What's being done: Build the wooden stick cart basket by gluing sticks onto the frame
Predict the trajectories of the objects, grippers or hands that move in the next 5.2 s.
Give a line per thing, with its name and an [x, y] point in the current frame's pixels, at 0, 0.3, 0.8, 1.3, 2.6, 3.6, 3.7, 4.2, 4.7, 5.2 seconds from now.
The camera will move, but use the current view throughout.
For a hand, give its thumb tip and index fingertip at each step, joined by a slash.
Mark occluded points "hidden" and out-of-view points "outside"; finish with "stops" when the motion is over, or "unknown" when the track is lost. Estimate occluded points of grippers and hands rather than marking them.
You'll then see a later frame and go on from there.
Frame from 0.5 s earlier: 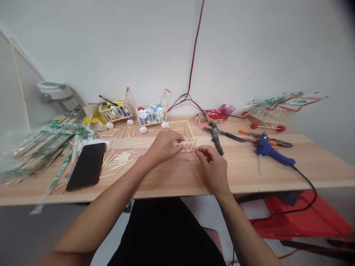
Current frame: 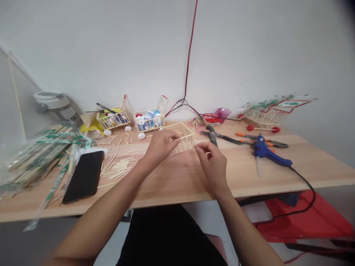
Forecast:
right hand: [198, 148]/[197, 147] [197, 142]/[196, 141] [197, 141]/[196, 140] [196, 140]/[196, 141] [195, 141]/[194, 141] [204, 143]/[200, 141] [203, 145]/[198, 142] [200, 148]/[195, 147] stops

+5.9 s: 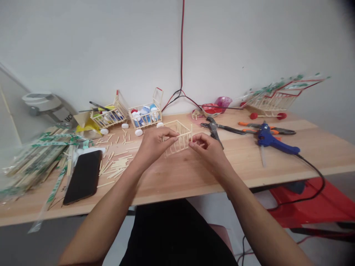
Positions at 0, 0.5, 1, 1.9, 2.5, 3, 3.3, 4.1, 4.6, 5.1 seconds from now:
short wooden stick: [191, 133] [191, 134] [191, 134] [191, 136] [192, 137] [192, 137] [193, 137] [192, 139] stops
left hand: [177, 138]/[179, 138] [176, 139]/[179, 138] [177, 139]/[178, 138] [177, 140]/[179, 140] [178, 141]/[180, 141] [178, 141]/[180, 141] [178, 141]/[180, 141] [186, 142]/[183, 144] [185, 140]/[185, 143] [182, 141]/[185, 142]

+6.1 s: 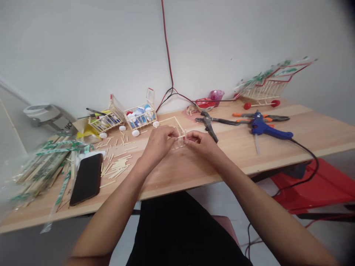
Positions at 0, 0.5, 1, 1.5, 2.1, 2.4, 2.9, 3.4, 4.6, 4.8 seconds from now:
short wooden stick: [185, 135] [186, 135] [184, 133] [182, 127] [184, 128] [184, 128] [185, 129] [185, 128] [181, 129] [180, 128]
left hand: [176, 138]/[178, 139] [176, 139]/[179, 140] [174, 134]/[177, 135] [174, 131]/[176, 132] [178, 133]/[181, 133] [177, 132]/[181, 132] [178, 133]/[181, 133] [177, 133]/[181, 134] [172, 133]/[175, 133] [171, 132]/[174, 132]
right hand: [184, 142]/[186, 141] [184, 143]/[187, 143] [191, 135]/[191, 133] [185, 134]/[185, 134] [186, 135]/[187, 138] [184, 135]/[186, 135] [187, 135]/[187, 137] [186, 135]/[186, 137] [186, 138]/[187, 138] [187, 137]/[190, 133]

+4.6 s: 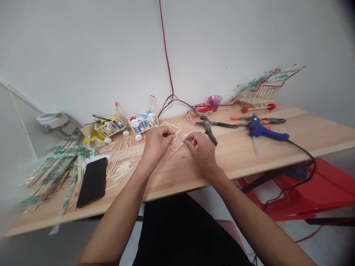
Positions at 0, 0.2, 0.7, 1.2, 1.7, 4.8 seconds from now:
wooden stick basket frame: [172, 139] [172, 139] [170, 138] [171, 138] [171, 139] [151, 133]
blue hot glue gun: [261, 131] [261, 131] [261, 131] [261, 131] [261, 131] [187, 127]
short wooden stick: [182, 132] [181, 132] [178, 130] [179, 130] [180, 131] [160, 121]
left hand: [173, 136]/[176, 137] [172, 136]/[176, 136] [170, 134]/[173, 133] [171, 135]/[173, 134] [171, 135]/[174, 135] [151, 128]/[151, 127]
right hand: [187, 141]/[187, 141] [188, 140]/[191, 136] [182, 141]/[180, 145] [182, 142]/[181, 146] [182, 141]/[181, 146] [183, 138]/[186, 140]

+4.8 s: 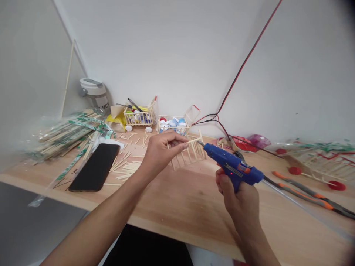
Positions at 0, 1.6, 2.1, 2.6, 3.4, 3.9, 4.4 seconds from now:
wooden stick basket frame: [185, 150] [186, 151] [182, 142] stops
blue hot glue gun: [234, 166] hidden hidden [236, 171] [236, 171] [236, 171] [247, 170]
short wooden stick: [202, 142] [203, 145] [194, 131] [195, 131] [194, 131] [195, 132] [198, 136]
left hand: [188, 144]/[188, 144] [188, 144]/[188, 144] [180, 136]/[180, 135] [180, 136]/[180, 135] [180, 136]/[181, 135] [180, 136]/[181, 135] [185, 140]/[185, 140]

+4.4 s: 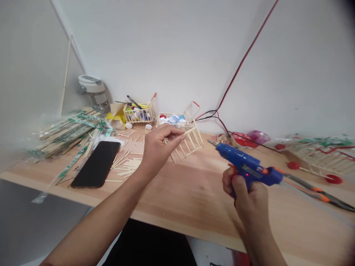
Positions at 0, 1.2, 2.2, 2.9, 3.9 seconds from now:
wooden stick basket frame: [184, 138] [209, 175] [205, 173] [204, 173] [208, 177]
blue hot glue gun: [246, 164] hidden [269, 214] [269, 215] hidden
left hand: [185, 136]/[185, 136] [200, 223]/[197, 219] [198, 217]/[197, 216] [197, 216]/[199, 214] [198, 225]/[197, 224]

